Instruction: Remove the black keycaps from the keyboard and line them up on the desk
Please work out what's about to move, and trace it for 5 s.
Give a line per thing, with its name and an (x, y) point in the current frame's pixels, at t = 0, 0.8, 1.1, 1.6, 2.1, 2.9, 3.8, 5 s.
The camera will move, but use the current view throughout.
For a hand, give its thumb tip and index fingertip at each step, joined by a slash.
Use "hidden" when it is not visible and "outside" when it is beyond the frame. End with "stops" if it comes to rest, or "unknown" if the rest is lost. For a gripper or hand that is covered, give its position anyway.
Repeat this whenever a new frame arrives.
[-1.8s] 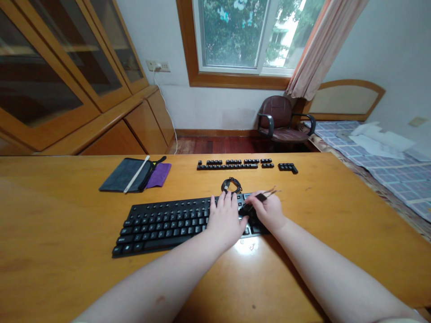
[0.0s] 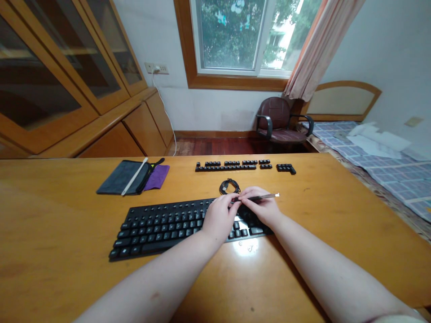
wire keycap puller with black handle: (256, 198) (257, 199) (256, 200) (254, 206) (254, 208) (254, 202) (277, 175) (275, 172)
black keycap: (234, 200) (235, 198) (234, 198) (234, 195) (243, 200) (241, 195) (273, 175) (271, 171)
left hand: (238, 203)/(241, 198) (236, 201)/(238, 195) (237, 202)/(239, 193) (233, 197)/(233, 190) (239, 201)/(236, 190) stops
right hand: (243, 199)/(241, 201) (243, 202)/(239, 200) (243, 199)/(239, 198) (243, 206)/(238, 204) (244, 205)/(239, 195) (250, 199)/(243, 190) (277, 175)/(276, 174) (275, 173)/(274, 169)

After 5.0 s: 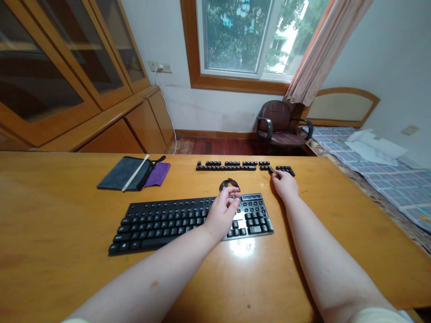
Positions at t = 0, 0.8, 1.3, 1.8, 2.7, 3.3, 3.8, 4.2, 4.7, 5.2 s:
wire keycap puller with black handle: (275, 174) (275, 174) (275, 175) (251, 186) (235, 204) (242, 196) (255, 185) (254, 188) (249, 197) (250, 195)
black keycap: hidden hidden hidden hidden hidden (231, 209) (235, 199) (234, 197) (229, 194) (229, 191)
left hand: (237, 199)/(238, 191) (237, 199)/(238, 192) (237, 199)/(238, 191) (225, 191)/(229, 187) (220, 189)/(225, 185) (224, 190)/(228, 186) (240, 201)/(240, 192) (239, 200)/(238, 195) (233, 196)/(233, 192) (230, 190)/(231, 188)
right hand: (274, 175)/(273, 171) (275, 175)/(274, 173) (275, 175)/(274, 173) (248, 182)/(245, 190) (225, 211)/(229, 211) (231, 200)/(233, 204) (245, 184)/(242, 191) (242, 190)/(240, 195) (236, 201)/(232, 197) (236, 196)/(232, 193)

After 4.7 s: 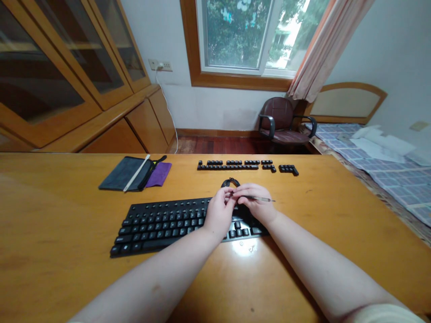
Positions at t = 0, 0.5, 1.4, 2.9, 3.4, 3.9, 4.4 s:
wire keycap puller with black handle: (252, 197) (252, 196) (252, 205) (250, 198) (268, 176) (275, 175) (276, 174)
black keycap: (231, 195) (230, 191) (232, 195) (237, 193) (257, 171) (270, 174) (270, 172)
right hand: (238, 202)/(234, 198) (238, 197)/(234, 193) (238, 205)/(234, 202) (241, 199)/(235, 191) (258, 176)/(258, 172) (270, 177)/(272, 173) (272, 175)/(272, 173)

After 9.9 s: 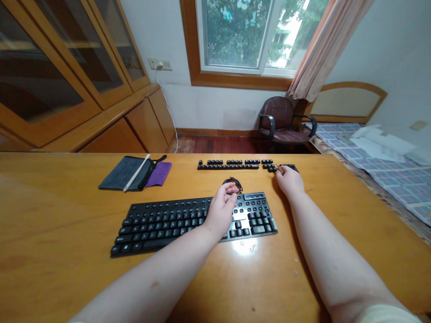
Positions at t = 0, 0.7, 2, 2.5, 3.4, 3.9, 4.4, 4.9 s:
wire keycap puller with black handle: (279, 170) (280, 170) (236, 197) (234, 210) (254, 183) (251, 186) (249, 188) (252, 185)
left hand: (236, 194)/(235, 186) (236, 194)/(235, 186) (213, 187)/(219, 184) (214, 187)/(219, 185) (236, 195)/(236, 188) (239, 196)/(238, 191) (232, 190)/(234, 186) (230, 190)/(231, 184)
right hand: (279, 172)/(278, 170) (278, 172)/(278, 171) (225, 206)/(229, 206) (224, 215)/(226, 213) (241, 185)/(240, 185) (239, 191)/(238, 193) (236, 193)/(235, 193) (244, 186)/(239, 184)

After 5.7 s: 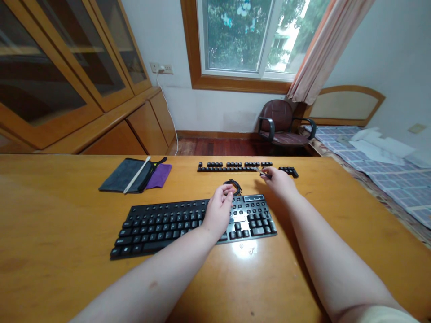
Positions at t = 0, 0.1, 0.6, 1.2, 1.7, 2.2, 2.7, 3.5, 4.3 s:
wire keycap puller with black handle: (265, 175) (265, 177) (267, 176) (267, 176) (268, 175) (267, 176) (267, 176) (270, 173) (236, 211)
left hand: (231, 193)/(232, 187) (231, 193)/(232, 188) (231, 193)/(232, 188) (231, 194)/(232, 188) (231, 194)/(232, 188) (231, 194)/(232, 188) (231, 194)/(232, 188) (232, 194)/(232, 188) (207, 190)/(210, 186)
right hand: (261, 177)/(260, 174) (265, 179)/(264, 176) (265, 179)/(267, 176) (267, 177)/(265, 175) (267, 178)/(268, 170) (267, 179)/(266, 171) (267, 179)/(267, 169) (268, 175)/(269, 169) (234, 215)/(232, 212)

